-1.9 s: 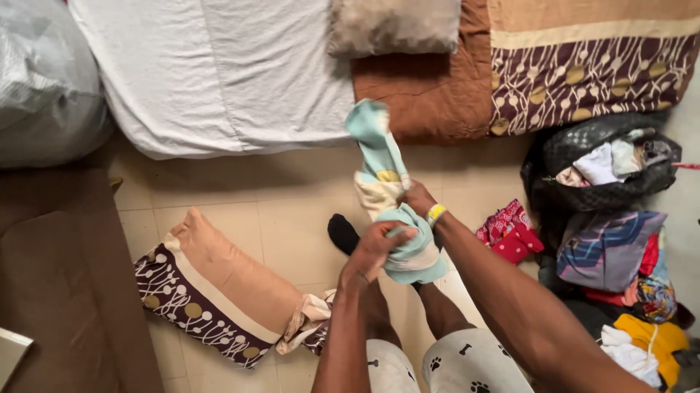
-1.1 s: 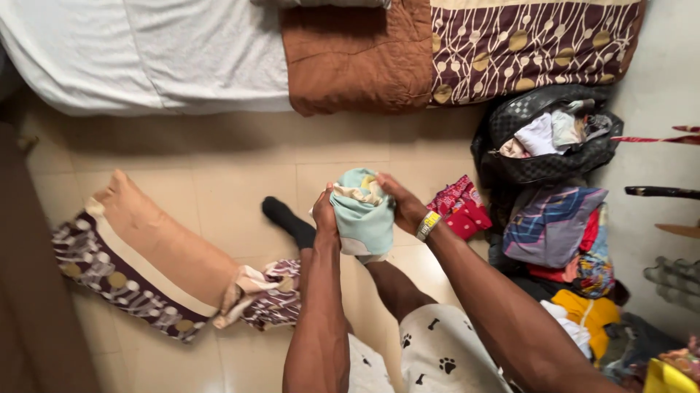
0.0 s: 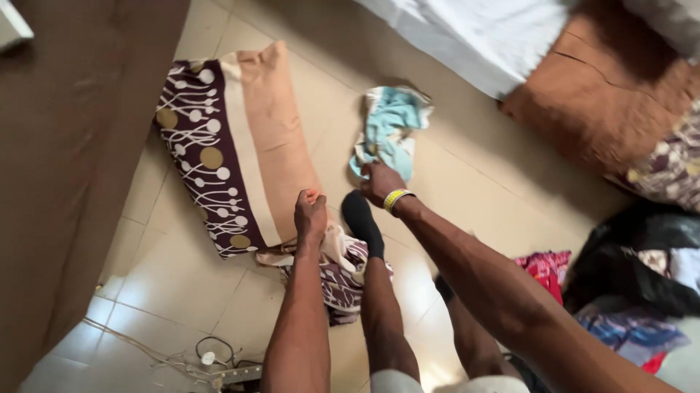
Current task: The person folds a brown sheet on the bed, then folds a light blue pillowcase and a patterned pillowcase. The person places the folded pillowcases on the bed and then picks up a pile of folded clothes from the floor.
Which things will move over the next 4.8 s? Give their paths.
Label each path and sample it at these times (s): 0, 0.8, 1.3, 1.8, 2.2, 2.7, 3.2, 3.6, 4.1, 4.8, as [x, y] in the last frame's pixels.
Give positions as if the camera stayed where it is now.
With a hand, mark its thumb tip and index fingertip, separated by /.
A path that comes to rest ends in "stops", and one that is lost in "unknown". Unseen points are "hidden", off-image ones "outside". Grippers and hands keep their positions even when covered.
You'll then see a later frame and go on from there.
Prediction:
tan and purple patterned pillowcase: [238, 153] [251, 139] [266, 161] [477, 212] outside hidden hidden hidden hidden hidden
left hand: [323, 196]/[316, 193] [292, 200]/[282, 199] [283, 266]/[313, 262] [287, 233]/[295, 228] [377, 244]/[389, 241] unknown
right hand: [366, 185]/[366, 174] [322, 165]/[324, 168] [313, 227]/[316, 220] [588, 305]/[602, 316] outside outside unknown

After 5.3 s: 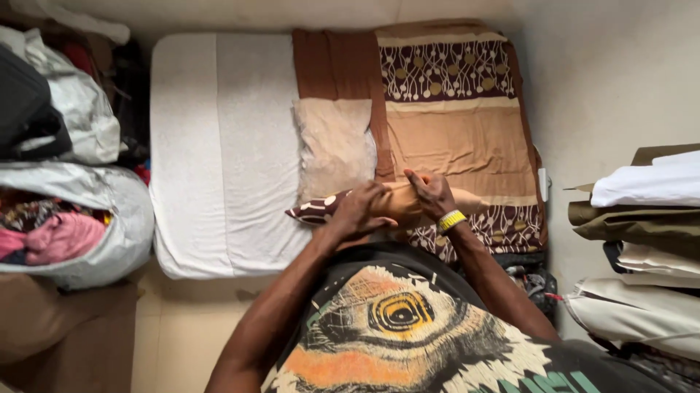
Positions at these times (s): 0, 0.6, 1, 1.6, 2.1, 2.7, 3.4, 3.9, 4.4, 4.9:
tan and purple patterned pillowcase: [385, 203] [361, 218] [332, 223] [335, 207] [349, 206] [344, 204] [368, 159] [351, 163] [345, 177] [353, 187]
left hand: [386, 213]/[384, 196] [367, 203]/[372, 201] [352, 185]/[354, 196] [304, 190]/[310, 210] [340, 216]/[326, 199] [267, 232]/[269, 232] [369, 174]/[346, 160] [321, 171]/[330, 163] [325, 193]/[341, 182] [338, 218]/[351, 224]
right hand: [406, 170]/[413, 189] [419, 184]/[412, 186] [394, 195]/[391, 180] [416, 175]/[413, 174] [401, 160]/[406, 161] [398, 161]/[402, 150] [352, 227]/[345, 225] [358, 222]/[350, 214] [384, 174]/[385, 157] [379, 99]/[366, 100]

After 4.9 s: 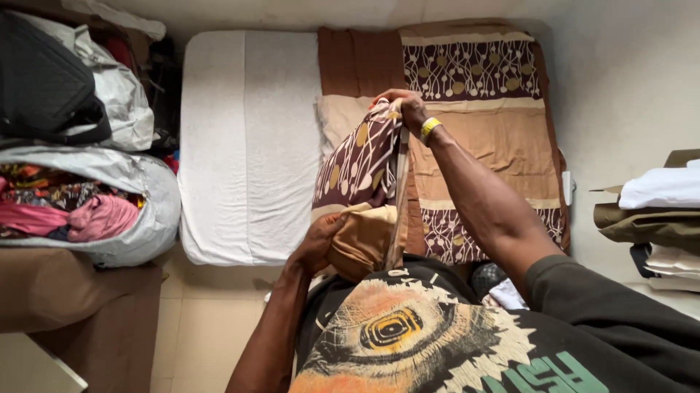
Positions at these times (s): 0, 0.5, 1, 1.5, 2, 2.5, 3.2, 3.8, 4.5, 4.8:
tan and purple patterned pillowcase: [361, 186] [365, 200] [368, 176] [356, 164] [326, 164] [343, 231] [371, 195] [358, 189] [328, 167] [337, 151]
taupe zippered cushion: hidden hidden hidden [343, 217] [350, 218] [351, 196] [338, 195] [316, 178] [287, 177] [285, 162]
left hand: [344, 216]/[357, 223] [338, 216]/[347, 224] [360, 175]/[362, 159] [333, 162]/[346, 169] [332, 165]/[338, 163] [302, 164]/[313, 160] [344, 197]/[330, 213] [345, 198]/[334, 215] [314, 180]/[321, 189] [318, 159]/[324, 167]
right hand: [393, 98]/[379, 98] [399, 110]/[384, 118] [405, 130]/[391, 136] [378, 167]/[367, 161] [383, 177]/[384, 184] [388, 211]/[382, 206] [389, 187]/[372, 183] [371, 208]/[371, 195] [387, 219]/[382, 208] [390, 200]/[382, 191]

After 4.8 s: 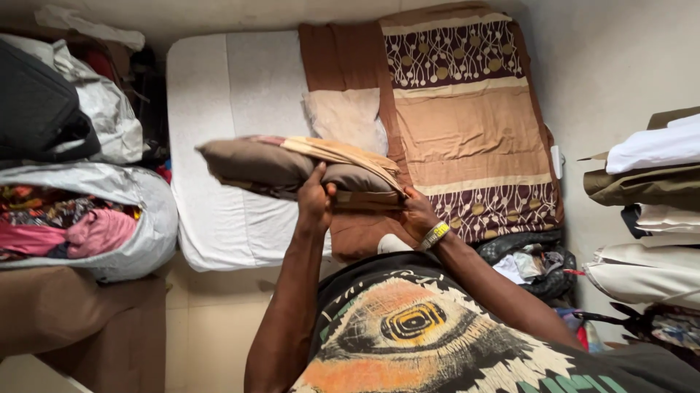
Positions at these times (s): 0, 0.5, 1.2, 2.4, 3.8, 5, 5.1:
tan and purple patterned pillowcase: [339, 155] [348, 169] [338, 172] [346, 218] [350, 152] [377, 164] [380, 154]
taupe zippered cushion: [290, 172] [321, 194] [319, 195] [359, 185] [389, 145] [376, 173] [386, 173]
left hand: [322, 165]/[329, 173] [351, 190]/[353, 215] [344, 191]/[349, 225] [303, 135]/[300, 146] [345, 174]/[340, 174] [381, 171]/[369, 201] [386, 172]/[378, 202]
right hand: [397, 198]/[388, 190] [411, 183]/[409, 177] [399, 196]/[396, 190] [368, 208]/[371, 206] [389, 158]/[398, 170] [397, 178]/[396, 189] [402, 170]/[403, 181]

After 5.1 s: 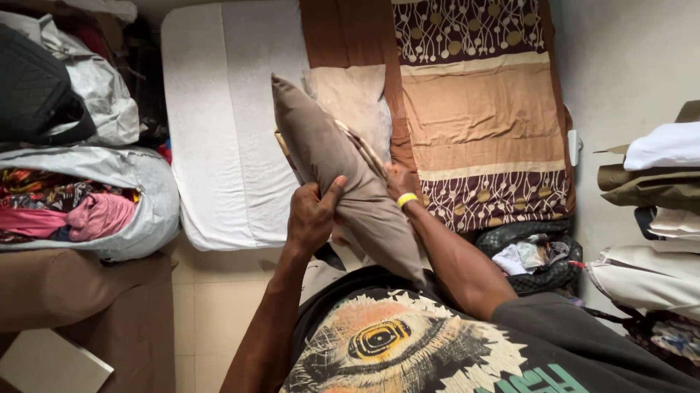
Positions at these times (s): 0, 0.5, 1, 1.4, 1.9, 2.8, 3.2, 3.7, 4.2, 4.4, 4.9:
tan and purple patterned pillowcase: [361, 147] [347, 142] [338, 149] [354, 149] [455, 163] [433, 133] [395, 90] [394, 71] [312, 97] [306, 106] [392, 148]
taupe zippered cushion: [345, 180] [317, 160] [318, 172] [308, 176] [345, 193] [401, 185] [384, 176] [393, 179] [364, 173] [360, 181] [339, 194]
left hand: [343, 180]/[336, 211] [314, 147]/[314, 177] [320, 164]/[324, 170] [284, 166]/[289, 186] [365, 214]/[359, 200] [394, 198]/[377, 200] [399, 179]/[372, 181] [368, 195]/[359, 202] [319, 136]/[325, 130] [285, 154]/[296, 142] [231, 199]/[236, 204]
right hand: [382, 165]/[385, 176] [394, 187]/[392, 195] [390, 187]/[391, 188] [414, 160]/[401, 166] [420, 141]/[405, 156] [453, 128]/[452, 143] [419, 164]/[405, 173] [456, 106]/[446, 132] [408, 200]/[399, 193] [418, 182]/[410, 176] [440, 144]/[427, 141]

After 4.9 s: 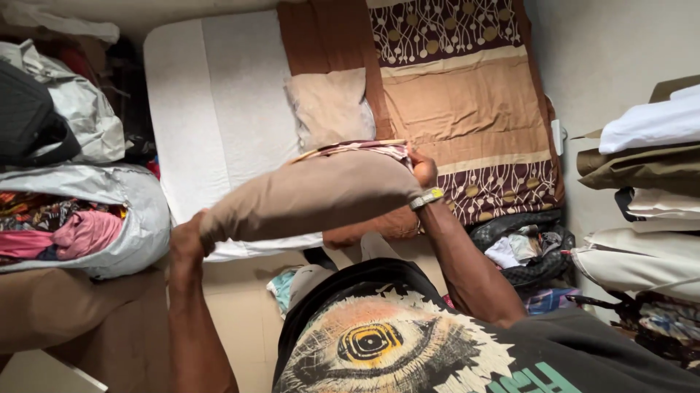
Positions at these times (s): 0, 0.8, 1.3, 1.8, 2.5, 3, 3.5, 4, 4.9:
tan and purple patterned pillowcase: [366, 148] [423, 132] [456, 134] [455, 128] [418, 114] [418, 128] [326, 166] stops
taupe zippered cushion: [312, 196] [378, 185] [384, 190] [375, 199] [273, 183] [229, 231] [244, 227] [243, 286] [193, 245]
left hand: [201, 207]/[208, 212] [360, 209]/[351, 199] [352, 231]/[335, 230] [319, 262]/[307, 253] [251, 235]/[240, 251] [230, 246]/[227, 267] [223, 249]/[226, 275] [218, 291]/[223, 309] [178, 261]/[180, 275]
right hand: [408, 141]/[396, 140] [438, 105]/[447, 113] [482, 88]/[491, 93] [496, 86]/[497, 91] [511, 83]/[512, 87] [371, 105]/[376, 100] [327, 204]/[335, 206] [306, 272]/[316, 273] [329, 295]/[332, 300]

